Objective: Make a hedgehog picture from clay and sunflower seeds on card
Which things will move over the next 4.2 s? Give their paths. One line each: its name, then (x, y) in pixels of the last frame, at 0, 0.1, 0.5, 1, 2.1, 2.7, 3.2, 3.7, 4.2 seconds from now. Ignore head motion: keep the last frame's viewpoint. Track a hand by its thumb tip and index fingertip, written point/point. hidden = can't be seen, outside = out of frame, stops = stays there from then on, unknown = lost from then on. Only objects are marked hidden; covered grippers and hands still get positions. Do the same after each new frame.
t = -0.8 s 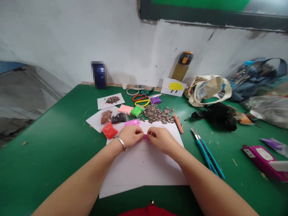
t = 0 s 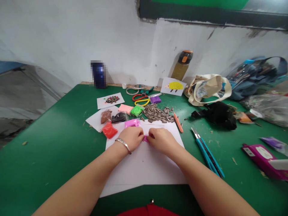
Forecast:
left hand: (142, 135)/(142, 138) (142, 135)/(141, 137) (142, 135)/(141, 137) (139, 134)/(141, 135) (137, 139)/(144, 140) (137, 139)/(143, 141) (138, 141)/(144, 142) (137, 143)/(143, 144) (138, 142)/(144, 141)
right hand: (150, 136)/(152, 139) (150, 136)/(152, 138) (152, 135)/(152, 138) (154, 137)/(151, 139) (156, 145)/(147, 140) (152, 146)/(143, 141) (152, 145)/(143, 140) (153, 142)/(144, 137) (154, 145)/(145, 140)

